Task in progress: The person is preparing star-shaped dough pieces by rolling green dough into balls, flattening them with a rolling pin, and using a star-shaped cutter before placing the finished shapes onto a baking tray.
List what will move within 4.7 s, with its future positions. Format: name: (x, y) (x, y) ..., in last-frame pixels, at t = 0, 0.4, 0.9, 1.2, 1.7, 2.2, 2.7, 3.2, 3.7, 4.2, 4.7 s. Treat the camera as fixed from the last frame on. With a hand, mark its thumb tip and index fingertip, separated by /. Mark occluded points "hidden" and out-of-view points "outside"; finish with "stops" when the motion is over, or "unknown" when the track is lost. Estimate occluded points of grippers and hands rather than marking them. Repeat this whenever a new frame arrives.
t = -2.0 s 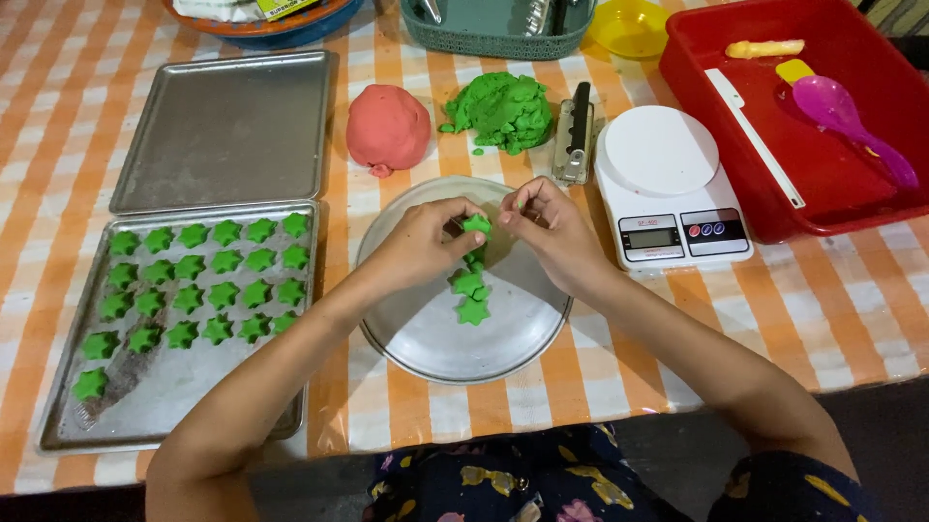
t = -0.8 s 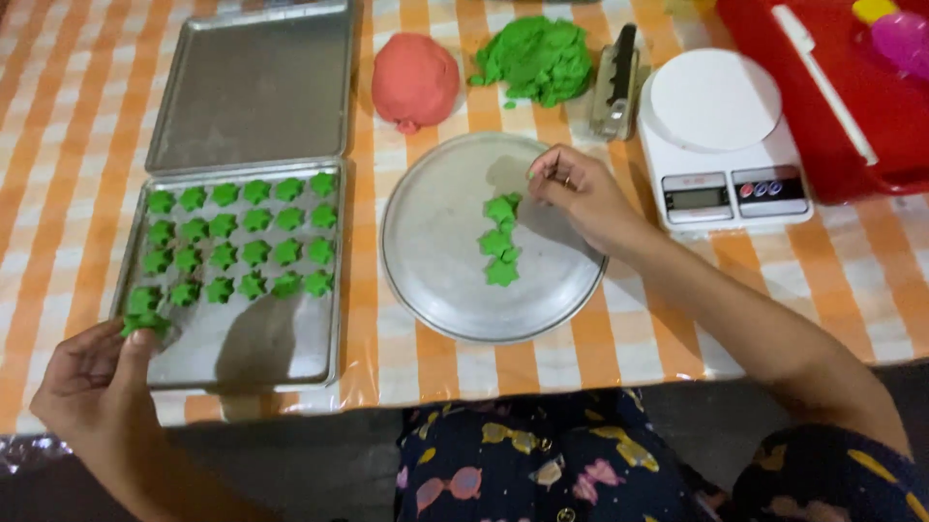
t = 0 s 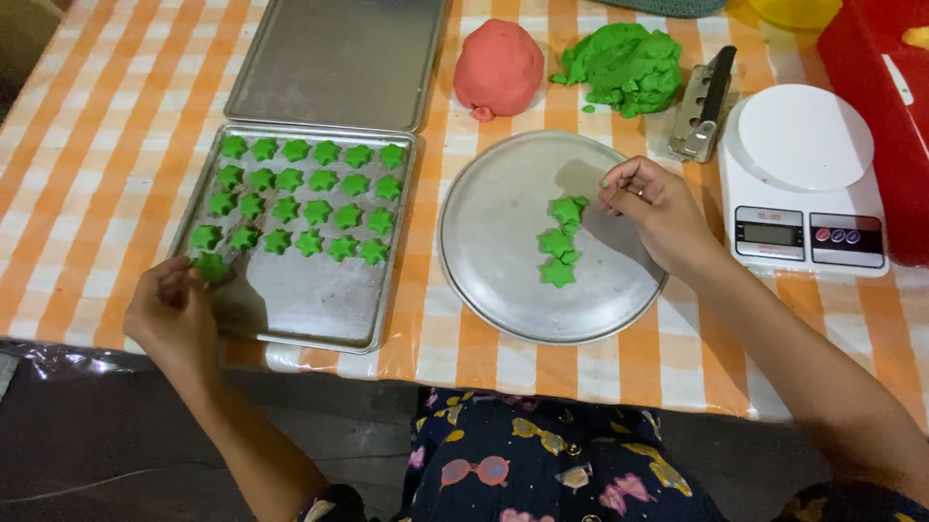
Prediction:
green dough star: (211, 267) (164, 270) (172, 295) (178, 296) (182, 302) stops
green dough star: (566, 210) (566, 210) (566, 210) (566, 210) (566, 210) (566, 210) (583, 217) (585, 182) (584, 198) (381, 200) (158, 311)
left hand: (190, 274)/(189, 262) (152, 290)/(149, 277) (144, 307)/(151, 295) (147, 312)/(161, 294) (176, 285)/(146, 274) (546, 205)/(558, 191) (580, 219)/(587, 200) (570, 190)/(577, 179) (589, 214)/(591, 195) (377, 225)/(377, 190) (160, 311)/(139, 307)
right hand: (607, 188)/(607, 190) (606, 189)/(607, 188) (604, 188)/(607, 189) (604, 188)/(606, 189) (604, 184)/(604, 201) (588, 218)/(581, 197) (591, 219)/(589, 208) (611, 190)/(598, 182) (592, 208)/(586, 208) (590, 219)/(580, 211) (586, 211)/(581, 210)

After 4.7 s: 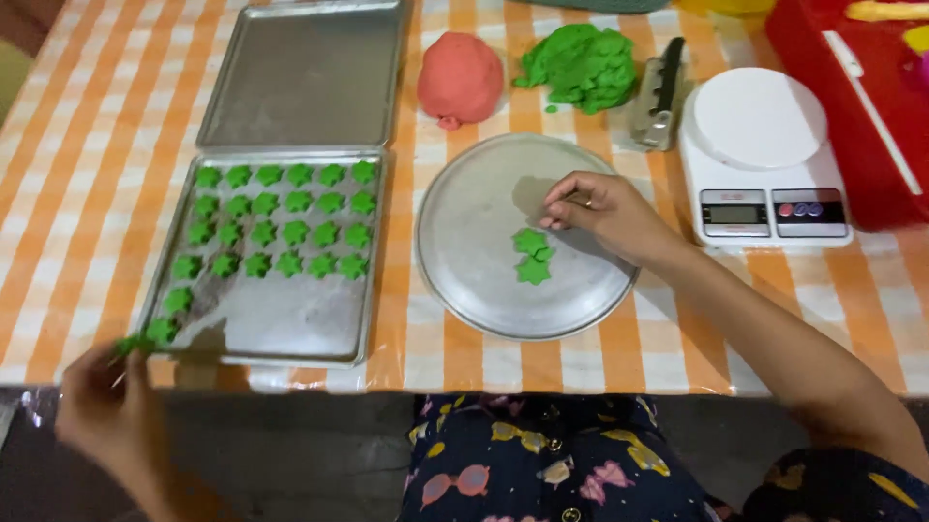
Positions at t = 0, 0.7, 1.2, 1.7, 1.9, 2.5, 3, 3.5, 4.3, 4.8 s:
green dough star: (135, 345) (211, 295) (211, 303) stops
green dough star: (530, 242) (530, 242) (530, 242) (530, 242) (533, 235) (543, 213) (513, 221) (195, 296) (204, 328) (207, 336)
left hand: (139, 345)/(118, 343) (193, 302)/(193, 289) (221, 289)/(200, 277) (523, 253)/(549, 229) (530, 262)/(554, 243) (536, 214)/(551, 194) (509, 227)/(531, 212) (200, 307)/(187, 282) (187, 333)/(186, 323) (188, 322)/(182, 311)
right hand: (551, 208)/(547, 207) (550, 210)/(541, 205) (553, 215)/(543, 203) (568, 214)/(551, 210) (575, 210)/(560, 205) (560, 219)/(546, 225) (583, 199)/(573, 197) (557, 232)/(537, 209) (569, 220)/(538, 209) (575, 223)/(541, 214)

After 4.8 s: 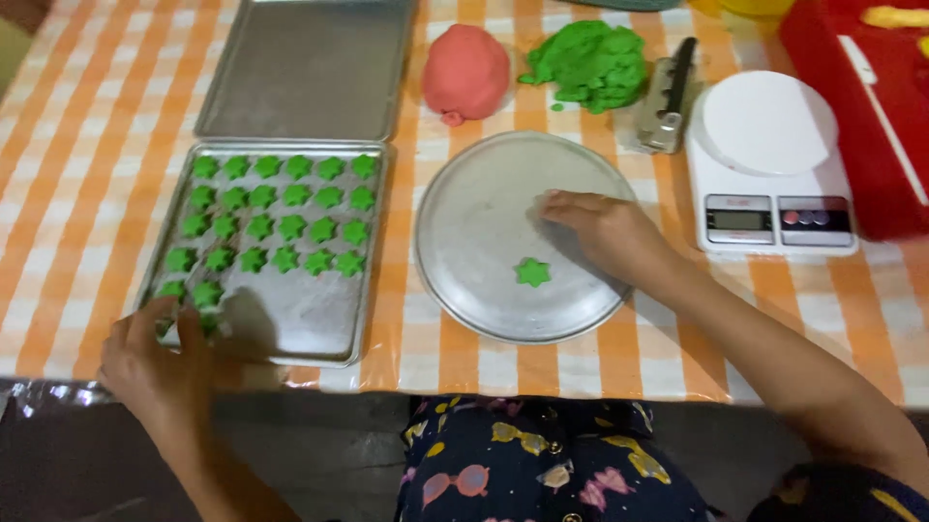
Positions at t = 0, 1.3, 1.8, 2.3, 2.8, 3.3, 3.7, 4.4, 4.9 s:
green dough star: (531, 271) (513, 289) (224, 287) (247, 294) (249, 295) (241, 296) stops
large green dough lump: (589, 64) (589, 64) (589, 64) (589, 64) (589, 64) (589, 64) (589, 64) (562, 69) (560, 71)
left hand: (182, 315)/(176, 303) (510, 296)/(538, 282) (210, 291)/(213, 280) (230, 296)/(230, 284) (227, 296)/(240, 287) (310, 323)/(321, 313) (329, 324)/(338, 315) stops
right hand: (580, 225)/(545, 215) (565, 241)/(559, 243) (600, 237)/(560, 239) (599, 233)/(562, 238) (587, 238)/(561, 241) outside (576, 38)/(609, 66) (565, 20)/(581, 35) (552, 30)/(573, 21)

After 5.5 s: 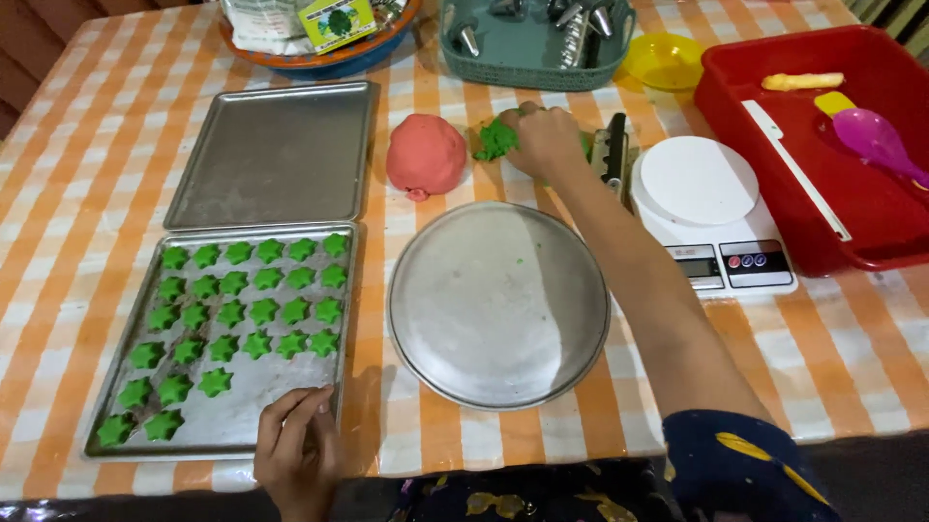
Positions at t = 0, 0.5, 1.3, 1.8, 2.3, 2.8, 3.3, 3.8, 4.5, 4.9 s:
large green dough lump: (511, 141) (542, 143) (545, 139) (536, 117) (540, 123) (545, 121) (545, 122) (537, 113) (554, 114) (546, 116)
white spatula: (794, 168) (794, 168) (794, 168) (794, 168) (794, 168) (794, 168) (794, 168) (787, 158) (792, 164) (784, 147)
left hand: (319, 398)/(326, 390) (534, 237)/(529, 178) (561, 149)/(551, 106) (538, 104)/(521, 86) (525, 118)/(529, 81) (572, 104)/(535, 102) (545, 116)/(532, 62) (549, 158)/(518, 78) (567, 161)/(524, 76) (566, 148)/(520, 91)
right hand: (516, 148)/(501, 117) (603, 71)/(583, 65) (889, 91)/(868, 80) (818, 181)/(786, 171) (834, 185)/(785, 164) (812, 169)/(784, 168) (610, 278)/(563, 282) (817, 180)/(810, 181) (833, 202)/(808, 171) (829, 201)/(820, 202)

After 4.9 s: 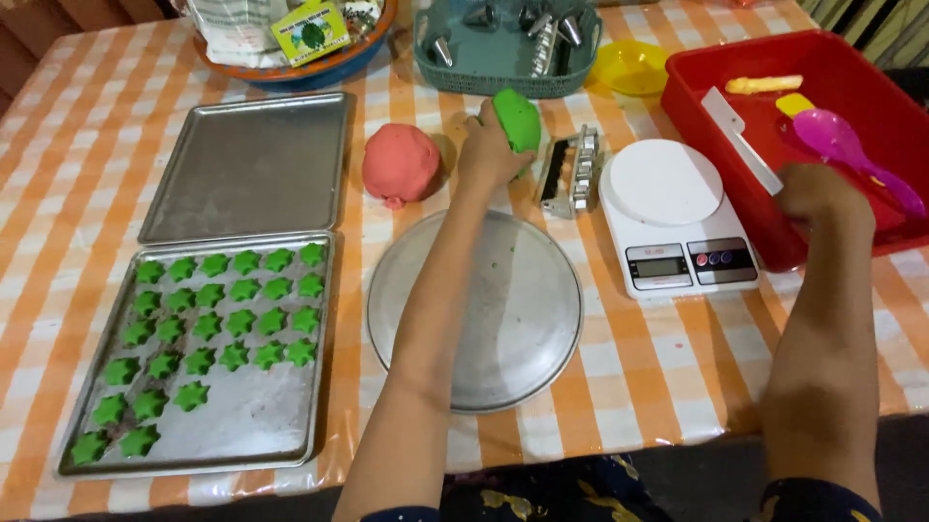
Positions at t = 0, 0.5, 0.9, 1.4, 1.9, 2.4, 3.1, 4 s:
large green dough lump: (515, 122) (526, 124) (522, 132) (520, 110) (525, 111) (525, 105) (515, 113) (517, 128)
white spatula: (745, 148) (747, 148) (743, 163) (778, 127) (794, 105) (653, 76) (517, 144) (506, 156)
left hand: (535, 153)/(488, 98) (515, 156)/(502, 93) (556, 122)/(503, 86) (540, 140)/(502, 81) (544, 143)/(509, 97) (540, 146)/(494, 112) (491, 172)/(481, 136) (485, 174)/(479, 145)
right hand: (789, 200)/(781, 201) (782, 197)/(777, 200) (780, 210)/(782, 212) (809, 181)/(809, 177) (829, 153)/(824, 177) (674, 149)/(685, 122) (563, 202)/(543, 156) (553, 215)/(532, 176)

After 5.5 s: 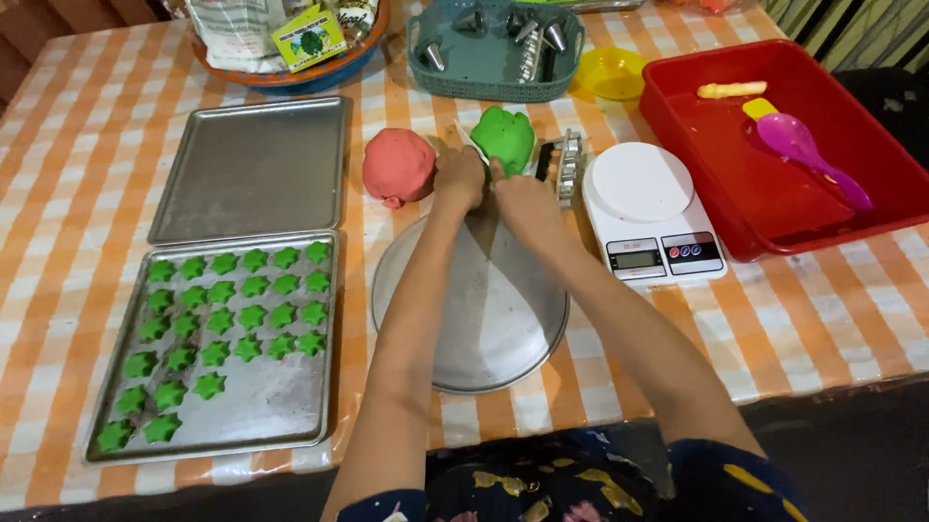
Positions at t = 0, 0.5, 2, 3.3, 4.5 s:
smaller green dough chunk: hidden hidden (462, 136) (524, 158) (400, 173)
white spatula: (483, 160) (491, 167) (731, 99) (735, 168) (735, 168)
left hand: (464, 189)/(467, 165) (474, 189)/(468, 162) (444, 93)/(455, 93) (580, 150)/(555, 88) (340, 91)/(375, 155)
right hand: (503, 189)/(496, 167) (527, 216)/(510, 196) (739, 155)/(742, 112) (566, 75)/(531, 129) (517, 274)/(502, 273)

